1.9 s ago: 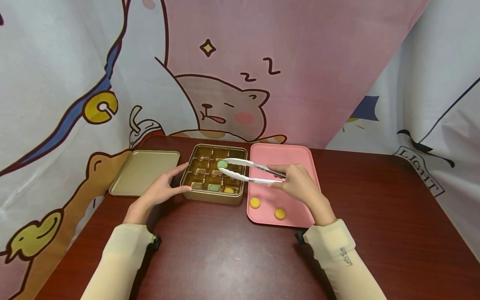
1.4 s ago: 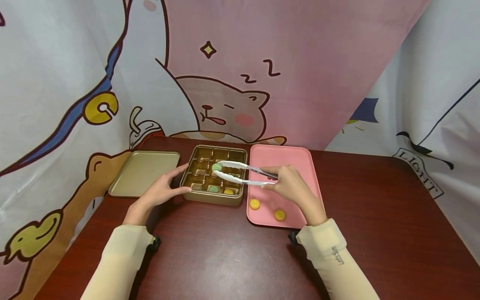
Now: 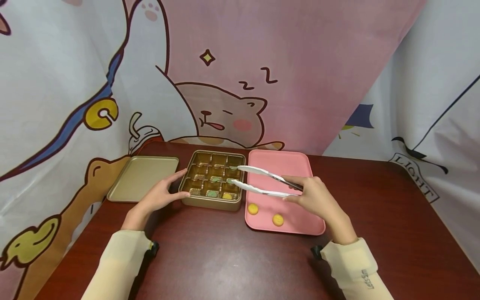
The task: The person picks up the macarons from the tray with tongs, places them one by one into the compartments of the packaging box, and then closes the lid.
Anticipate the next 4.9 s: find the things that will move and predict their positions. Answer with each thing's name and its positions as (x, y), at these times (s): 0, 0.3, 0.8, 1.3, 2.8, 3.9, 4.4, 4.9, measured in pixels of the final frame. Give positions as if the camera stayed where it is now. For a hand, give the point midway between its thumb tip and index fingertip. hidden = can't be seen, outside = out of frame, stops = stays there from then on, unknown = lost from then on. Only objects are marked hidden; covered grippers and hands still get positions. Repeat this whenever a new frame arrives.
white-tipped metal tongs: (270, 183) (278, 185) (285, 189) (293, 193) (294, 208) (292, 215) stops
right hand: (289, 189) (295, 191) (304, 194) (311, 198) (312, 212) stops

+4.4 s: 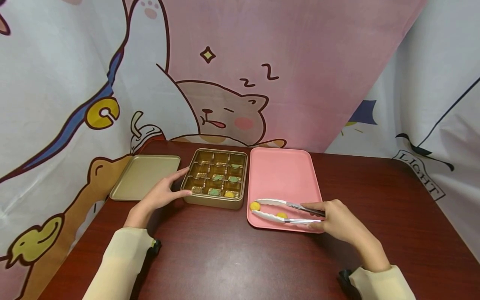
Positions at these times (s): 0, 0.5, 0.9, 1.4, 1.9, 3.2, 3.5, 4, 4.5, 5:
white-tipped metal tongs: (294, 213) (294, 213) (295, 210) (295, 204) (294, 199) (279, 182) (272, 177) (258, 170) (251, 169) (249, 170)
yellow macaron: (255, 206) (256, 205) (257, 202) (257, 194) (255, 189) (243, 171) (236, 166) (226, 161) (220, 160) (220, 161)
right hand: (311, 216) (313, 214) (312, 213) (312, 207) (311, 203) (296, 186) (287, 181) (273, 174) (266, 172) (263, 173)

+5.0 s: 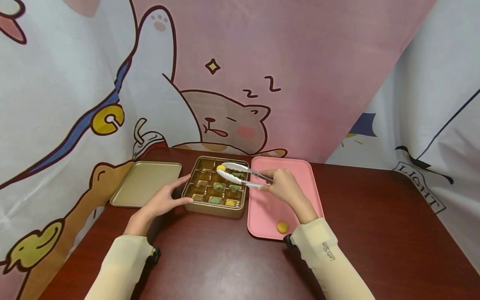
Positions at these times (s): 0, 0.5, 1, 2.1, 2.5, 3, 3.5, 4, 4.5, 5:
white-tipped metal tongs: (251, 178) (256, 178) (274, 184) (320, 212) (329, 222) (331, 231) (330, 232) (330, 231) (323, 225) (313, 216)
yellow macaron: (282, 227) (282, 227) (282, 227) (282, 227) (282, 227) (282, 227) (283, 224) (283, 221) (278, 215) (269, 206)
right hand: (264, 181) (270, 182) (290, 188) (336, 216) (343, 226) (345, 233) (343, 236) (343, 234) (338, 228) (328, 219)

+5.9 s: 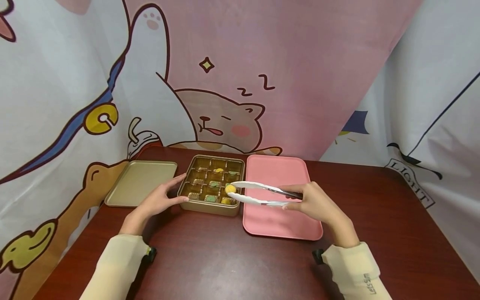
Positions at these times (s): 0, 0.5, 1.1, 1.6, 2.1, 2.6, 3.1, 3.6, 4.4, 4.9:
white-tipped metal tongs: (271, 196) (248, 197) (232, 195) (232, 195) (257, 189) (295, 187) (332, 188) (346, 194) (347, 199) (348, 199)
yellow macaron: (230, 189) (209, 190) (196, 190) (196, 196) stops
right hand: (286, 200) (263, 200) (248, 198) (250, 198) (274, 193) (311, 191) (344, 192) (359, 199) (361, 204) (362, 204)

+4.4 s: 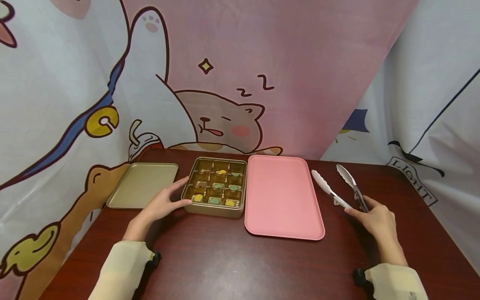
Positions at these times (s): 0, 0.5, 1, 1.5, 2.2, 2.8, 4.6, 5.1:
gold tin lid: (143, 185) (143, 185) (143, 185) (143, 185) (143, 185) (143, 185) (144, 187) (158, 169)
right hand: (363, 203) (364, 203) (366, 206) (364, 197) (300, 180) (209, 195) (172, 208) (196, 187)

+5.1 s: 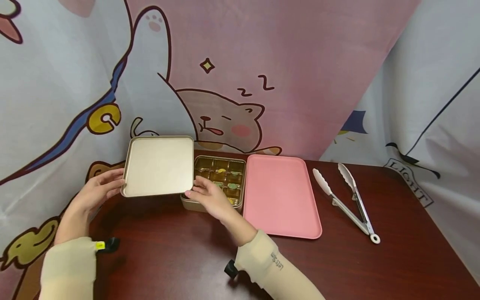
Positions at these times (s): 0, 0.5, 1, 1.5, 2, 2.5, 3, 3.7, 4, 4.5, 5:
gold tin lid: (159, 166) (195, 148) (216, 142) (222, 150) (219, 156) (217, 168) (214, 171) (215, 179) stops
left hand: (133, 175) (167, 158) (187, 154) (189, 155) (190, 156) (189, 157) (191, 162) (194, 171) stops
right hand: (196, 184) (235, 163) (260, 152) (264, 153) (262, 157) (255, 163) (248, 171) (248, 178) stops

